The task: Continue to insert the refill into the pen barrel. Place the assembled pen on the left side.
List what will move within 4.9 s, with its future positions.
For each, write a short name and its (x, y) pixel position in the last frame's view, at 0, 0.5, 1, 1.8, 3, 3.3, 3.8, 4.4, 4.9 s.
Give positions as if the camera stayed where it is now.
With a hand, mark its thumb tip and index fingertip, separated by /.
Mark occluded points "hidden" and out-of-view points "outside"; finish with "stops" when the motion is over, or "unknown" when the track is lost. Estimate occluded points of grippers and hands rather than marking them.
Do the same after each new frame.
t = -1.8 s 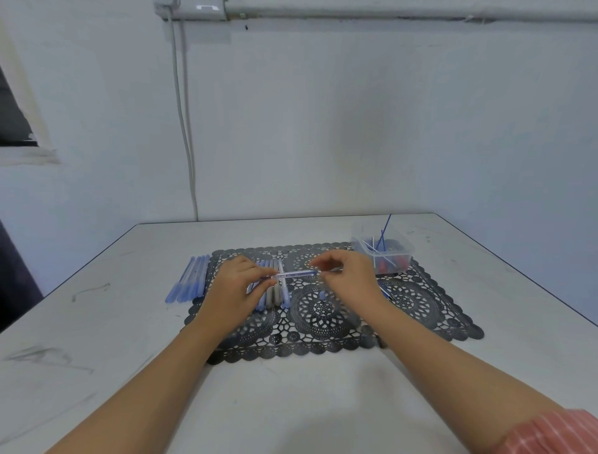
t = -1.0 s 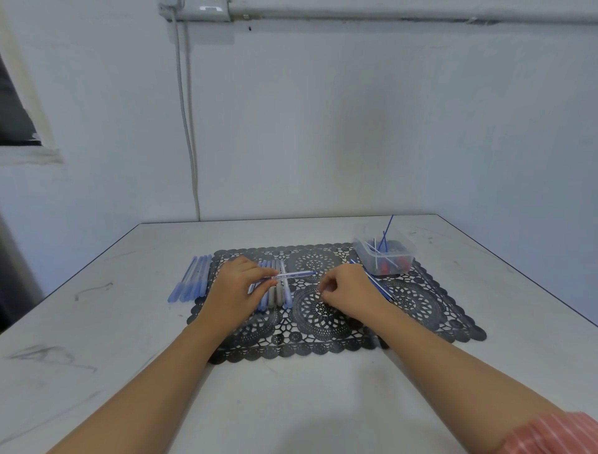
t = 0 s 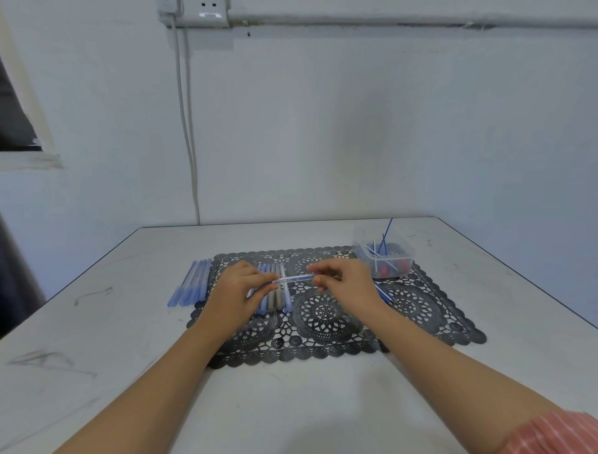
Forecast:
clear pen with blue cap: (285, 280) (284, 281) (284, 277) (283, 276) (284, 278) (280, 277) (229, 254) (170, 280) (175, 281)
left hand: (276, 283)/(279, 275) (276, 283)/(279, 276) (276, 282)/(278, 272) (275, 280)/(277, 272) (272, 275)/(275, 265) (270, 274)/(272, 264) (232, 257)/(227, 253) (175, 279)/(173, 285) (171, 283)/(169, 274)
right hand: (316, 277)/(307, 267) (318, 269)/(305, 265) (316, 264)/(315, 281) (315, 262)/(318, 283) (311, 273)/(313, 287) (308, 274)/(314, 289) (290, 299)/(285, 284) (286, 304)/(279, 295) (286, 305)/(279, 293)

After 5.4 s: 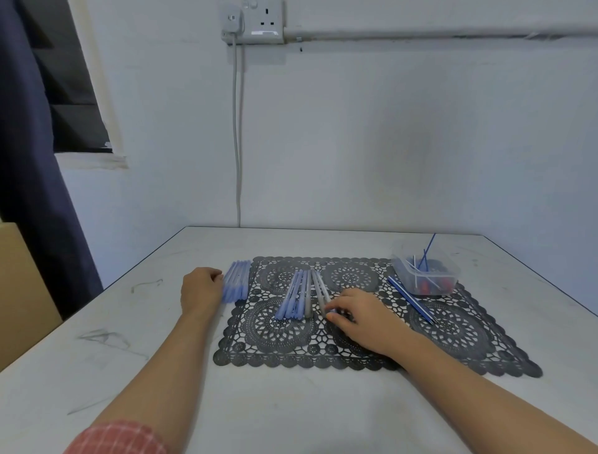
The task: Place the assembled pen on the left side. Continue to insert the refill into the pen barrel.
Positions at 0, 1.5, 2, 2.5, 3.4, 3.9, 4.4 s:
clear pen with blue cap: (324, 290) (356, 294) (329, 269) (315, 262) (328, 287) (330, 292) (326, 293)
left hand: (215, 280)/(225, 282) (252, 274)/(239, 259) (321, 272)/(323, 261) (315, 267)/(324, 262) (324, 286)/(324, 285) (323, 288)/(328, 295) (320, 291)/(323, 299)
right hand: (325, 311)/(320, 306) (364, 298)/(365, 298) (340, 284)/(337, 272) (345, 277)/(340, 261) (350, 278)/(345, 277) (353, 286)/(347, 284) (346, 291)/(341, 288)

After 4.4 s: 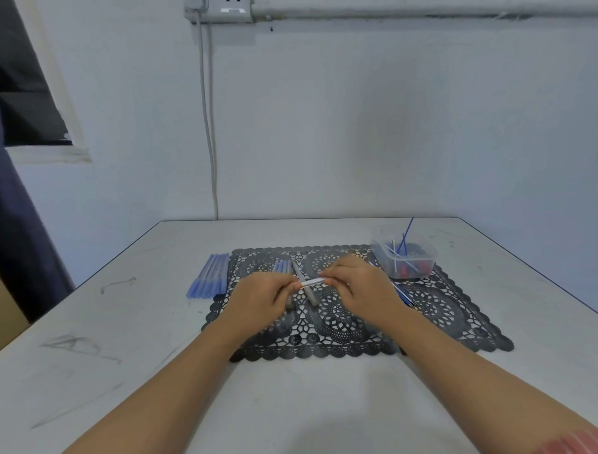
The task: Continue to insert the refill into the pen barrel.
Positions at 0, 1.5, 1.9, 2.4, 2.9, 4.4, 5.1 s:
clear pen with blue cap: (305, 283) (302, 279) (301, 279) stops
left hand: (299, 281)/(303, 289) (296, 280)/(298, 278) (297, 280)/(297, 279) (293, 272)/(289, 274) (293, 271)/(291, 270) (291, 272)/(290, 270) (295, 275)/(293, 274)
right hand: (326, 279)/(321, 276) (327, 278)/(319, 270) (338, 281)/(324, 270) (336, 282)/(328, 279) (333, 278)/(321, 274) (353, 291)/(335, 290) (337, 277)/(316, 263)

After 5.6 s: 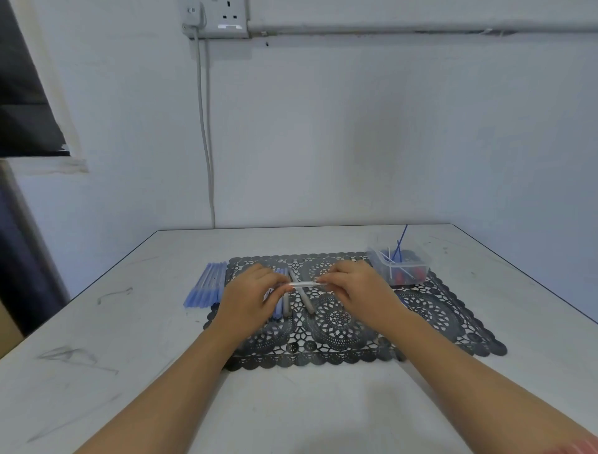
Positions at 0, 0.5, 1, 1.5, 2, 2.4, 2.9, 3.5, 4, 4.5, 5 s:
white pen refill: hidden (340, 260) (378, 268) (358, 260) (366, 283) (372, 300) (370, 288) (368, 274) (386, 291) stops
left hand: (290, 283)/(289, 283) (282, 285)/(281, 281) (284, 285)/(281, 282) (286, 285)/(283, 282) (286, 283)/(284, 281) (285, 288)/(284, 283) (286, 286)/(285, 282) (287, 284)/(286, 284) (278, 289)/(288, 274) (282, 292)/(295, 278) (283, 294)/(294, 280)
right hand: (327, 288)/(319, 280) (361, 251)/(359, 237) (392, 226)/(391, 204) (362, 265)/(357, 255) (373, 282)/(355, 273) (374, 279)/(355, 270) (373, 292)/(367, 292) (385, 280)/(373, 276) (383, 242)/(375, 240) (391, 252)/(395, 254) (386, 249)/(394, 247)

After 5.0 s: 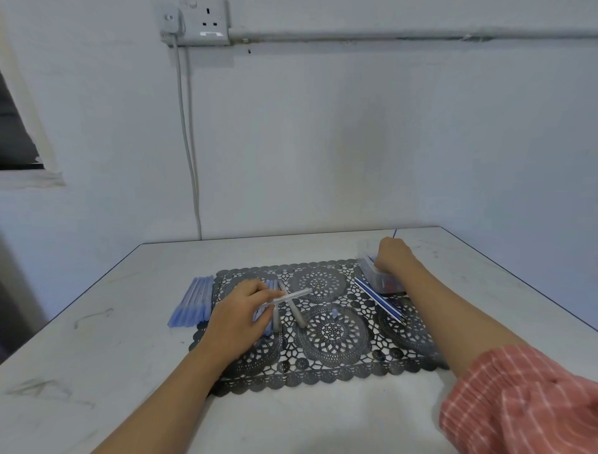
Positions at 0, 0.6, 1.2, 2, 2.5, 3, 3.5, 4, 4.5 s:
blue pen refill: hidden (372, 226) (340, 267) hidden hidden (322, 284) (308, 293) (297, 296) (299, 298)
right hand: (377, 256)/(385, 254) (377, 241)/(374, 223) (345, 275)/(330, 268) (341, 301)/(301, 271) (336, 295)/(302, 273) (324, 282)/(326, 274) (320, 295)/(317, 287) (332, 299)/(295, 268) (323, 295)/(296, 271)

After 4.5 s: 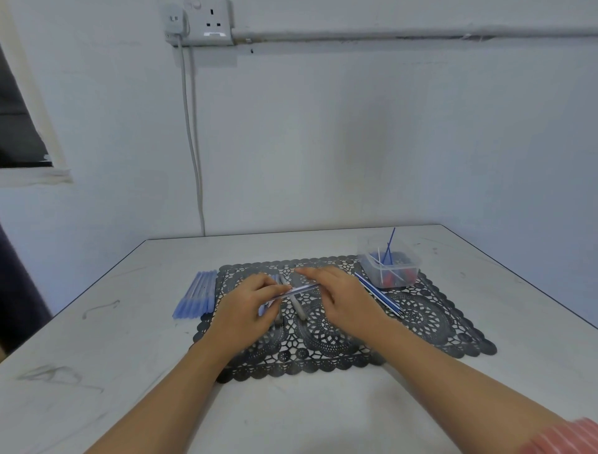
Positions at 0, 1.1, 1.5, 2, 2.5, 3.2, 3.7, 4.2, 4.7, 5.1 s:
clear pen with blue cap: (292, 293) (292, 292) (292, 290) (292, 291) (293, 290) (295, 291) (293, 288) (293, 287) (238, 260) (176, 280)
pen with gray cap: (295, 301) (295, 301) (295, 301) (295, 301) (295, 301) (295, 301) (295, 301) (295, 301) (292, 297) (307, 294)
small blue pen end plug: hidden (326, 284) (323, 281) (319, 283) (321, 281) hidden hidden hidden (262, 241) (189, 260)
blue pen refill: (299, 290) (299, 290) (298, 289) (298, 289) (298, 288) (300, 289) (298, 286) (297, 286) (241, 257) (178, 277)
left hand: (282, 298)/(291, 287) (280, 298)/(290, 287) (279, 298)/(290, 285) (282, 299)/(290, 285) (285, 297)/(294, 283) (284, 297)/(295, 282) (284, 296)/(294, 278) (272, 293)/(286, 273) (233, 268)/(231, 264) (175, 286)/(174, 287)
right hand: (323, 288)/(297, 264) (326, 284)/(320, 277) (327, 280)/(322, 273) (323, 286)/(315, 278) (321, 274)/(313, 271) (318, 270)/(324, 289) (317, 272)/(317, 276) (315, 271)/(321, 291) (299, 300)/(290, 287) (304, 305)/(302, 305)

